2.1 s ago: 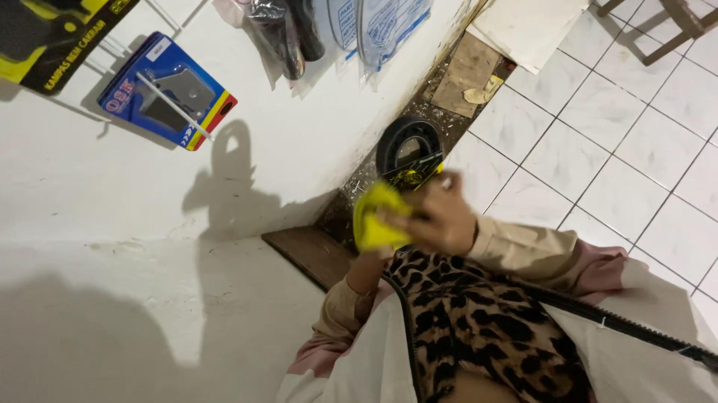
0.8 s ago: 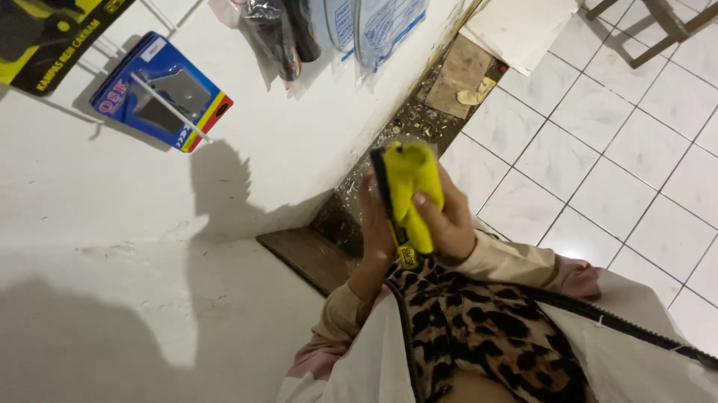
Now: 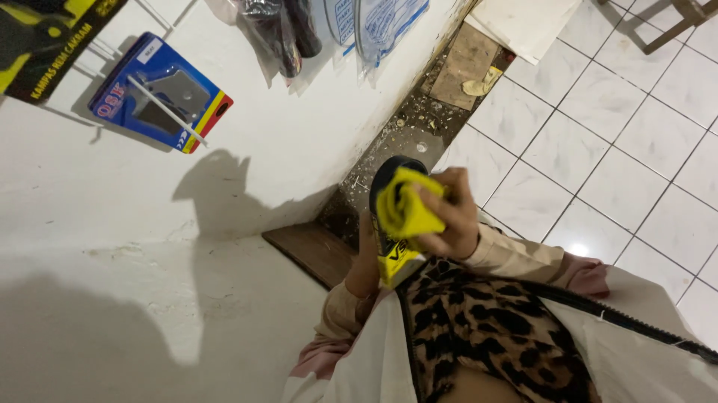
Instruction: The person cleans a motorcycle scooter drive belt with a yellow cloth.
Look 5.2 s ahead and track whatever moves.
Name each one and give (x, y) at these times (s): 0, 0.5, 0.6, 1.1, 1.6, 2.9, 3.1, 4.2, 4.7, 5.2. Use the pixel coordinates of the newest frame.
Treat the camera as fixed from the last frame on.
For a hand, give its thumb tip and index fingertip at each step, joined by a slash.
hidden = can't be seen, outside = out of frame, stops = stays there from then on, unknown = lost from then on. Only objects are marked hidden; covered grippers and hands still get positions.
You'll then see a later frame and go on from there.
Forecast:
black scooter belt in yellow sleeve: (392, 224) (400, 210) (403, 208) (396, 187) (393, 183) (387, 191) (376, 188) (397, 201) (397, 197) (412, 180)
yellow cloth: (408, 205) (424, 176) (426, 173) (393, 191) (389, 184) (391, 132) (385, 164) (427, 151) (426, 172) (399, 207)
left hand: (375, 205)/(398, 196) (353, 206)/(391, 194) (376, 217)/(398, 200) (376, 205)/(394, 182) (374, 202)/(384, 176) (369, 209)/(390, 206) (379, 213)/(388, 193) (374, 223)/(402, 208) (376, 216)/(398, 201) (386, 212)/(397, 197)
right hand: (409, 240)/(417, 198) (427, 201)/(431, 155) (426, 194)/(432, 148) (402, 222)/(396, 176) (400, 214)/(394, 169) (391, 172)/(398, 121) (394, 185)/(400, 137) (430, 182)/(438, 137) (430, 189)/(442, 148) (400, 227)/(411, 196)

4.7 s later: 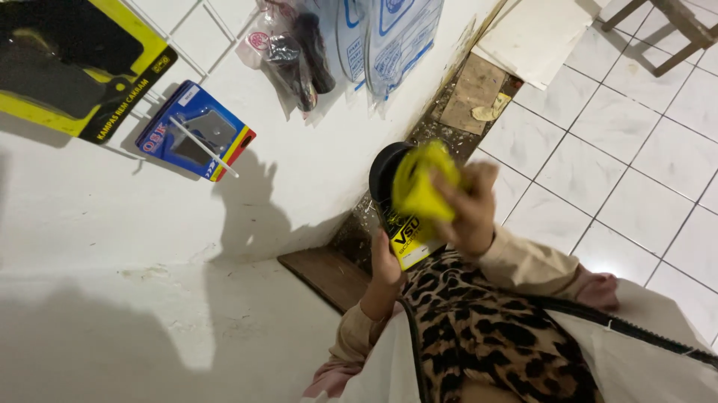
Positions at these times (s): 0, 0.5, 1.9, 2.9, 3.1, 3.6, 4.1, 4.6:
black scooter belt in yellow sleeve: (402, 210) (416, 194) (405, 214) (375, 203) (380, 197) (377, 199) (398, 191) (388, 189)
yellow cloth: (425, 184) (400, 217) (417, 183) (425, 181) (416, 233) (406, 221) (403, 226) (399, 241)
left hand: (382, 229)/(403, 214) (391, 225)/(402, 211) (392, 230)/(399, 220) (350, 224)/(389, 203) (352, 224)/(386, 202) (353, 227)/(394, 206) (371, 222)/(398, 204) (369, 224)/(392, 206)
right hand: (429, 199)/(440, 161) (402, 236)/(411, 206) (419, 204)/(425, 170) (427, 210)/(431, 169) (422, 250)/(414, 222) (407, 249)/(405, 205) (413, 252)/(402, 216) (411, 261)/(395, 231)

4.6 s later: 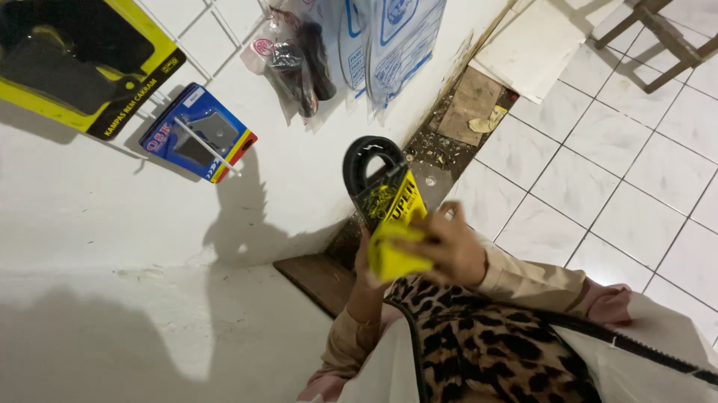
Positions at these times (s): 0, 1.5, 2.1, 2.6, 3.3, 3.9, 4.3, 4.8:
black scooter belt in yellow sleeve: (386, 199) (358, 210) (348, 211) (347, 211) (367, 210) (379, 207) (391, 216) (393, 215)
yellow cloth: (396, 251) (425, 216) (408, 233) (406, 233) (416, 210) (402, 222) (411, 189) (395, 214)
left hand: (367, 234)/(389, 217) (346, 242)/(361, 215) (339, 243)/(357, 217) (338, 244)/(358, 218) (350, 240)/(368, 218) (358, 233)/(388, 222) (363, 234)/(385, 221) (374, 240)/(394, 226)
right hand: (408, 271)/(392, 240) (432, 236)/(428, 199) (418, 256)/(414, 216) (418, 257)/(415, 219) (421, 239)/(421, 201) (400, 252)/(398, 209) (408, 216)/(417, 177) (390, 248)/(391, 203)

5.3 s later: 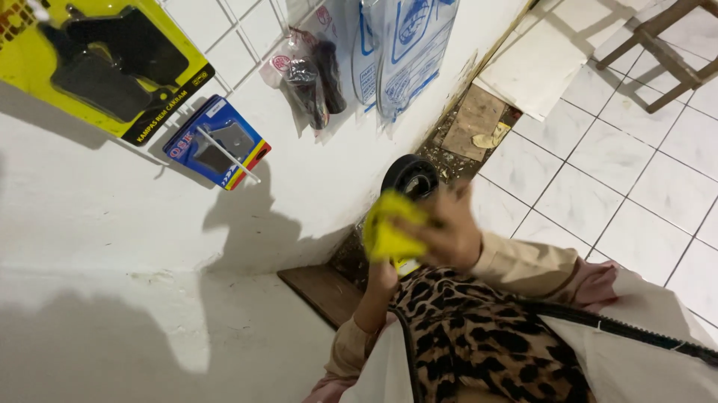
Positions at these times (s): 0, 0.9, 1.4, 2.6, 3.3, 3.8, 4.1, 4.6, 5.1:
black scooter belt in yellow sleeve: (406, 208) (405, 221) (398, 225) (385, 218) (404, 227) (401, 212) (408, 223) (393, 219) (376, 211)
yellow cloth: (394, 228) (420, 173) (409, 194) (428, 201) (430, 179) (396, 219) (429, 149) (418, 175) (400, 232)
left hand: (380, 248)/(393, 231) (383, 242)/(400, 228) (378, 242)/(399, 229) (358, 240)/(377, 225) (376, 239)/(400, 241) (394, 246)/(392, 235) (381, 243)/(399, 235) (371, 241)/(394, 230) (380, 247)/(391, 227)
right hand: (395, 245)/(391, 219) (421, 194)/(425, 152) (412, 217)/(417, 177) (434, 225)/(437, 183) (433, 204)/(440, 160) (409, 235)/(412, 191) (422, 177)/(432, 137) (417, 195)/(428, 157) (401, 261)/(399, 213)

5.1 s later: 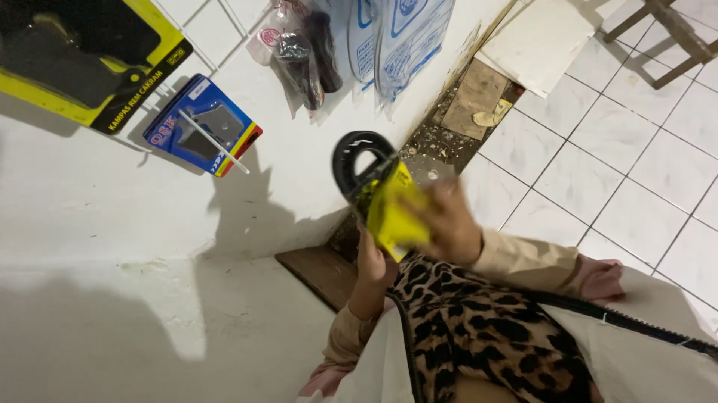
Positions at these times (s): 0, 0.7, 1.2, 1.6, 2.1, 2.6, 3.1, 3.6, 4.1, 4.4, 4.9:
black scooter belt in yellow sleeve: (375, 193) (355, 192) (341, 186) (337, 188) (359, 194) (395, 221) (394, 213) (397, 209) (406, 223) (408, 221) (440, 257)
yellow cloth: (399, 215) (413, 195) (387, 252) (387, 252) (431, 234) (417, 183) (407, 195) (412, 169) (436, 175) (454, 185) (446, 197)
left hand: (378, 229)/(390, 209) (344, 223)/(373, 202) (332, 228)/(360, 202) (328, 229)/(354, 202) (335, 213)/(375, 196) (372, 211)/(395, 208) (373, 205)/(397, 204) (378, 199)/(402, 205) (383, 216)/(393, 203) (383, 220)/(382, 195) (417, 250)/(416, 231)
right hand: (400, 244)/(399, 196) (419, 216)/(420, 174) (396, 272)/(385, 238) (396, 272)/(385, 239) (442, 258)/(432, 220) (427, 208)/(424, 166) (413, 226)/(403, 178) (414, 196)/(414, 152) (445, 199)/(436, 154) (458, 215)/(463, 171) (448, 203)/(425, 197)

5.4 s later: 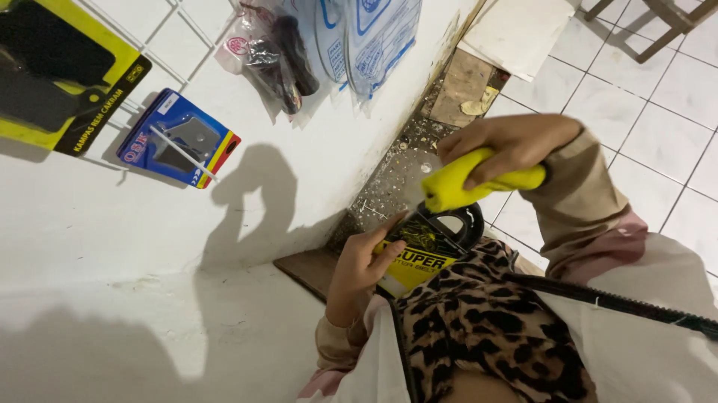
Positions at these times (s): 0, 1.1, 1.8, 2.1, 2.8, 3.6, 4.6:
black scooter belt in yellow sleeve: (426, 245) (426, 245) (402, 231) (404, 223) (404, 229) (368, 196) (375, 203)
yellow cloth: (469, 181) (430, 194) (440, 165) (427, 159) (434, 162) (398, 244) (391, 281)
left hand: (405, 242)/(403, 212) (402, 244)/(397, 213) (383, 233)/(380, 217) (378, 222)/(384, 208) (386, 228)/(385, 218) (345, 208)/(369, 200) (358, 203)/(380, 200)
right hand: (471, 188)/(451, 182) (434, 202)/(419, 198) (438, 176)/(418, 173) (432, 165)/(415, 153) (436, 165)/(418, 163) (413, 258)/(402, 218) (401, 285)/(382, 275)

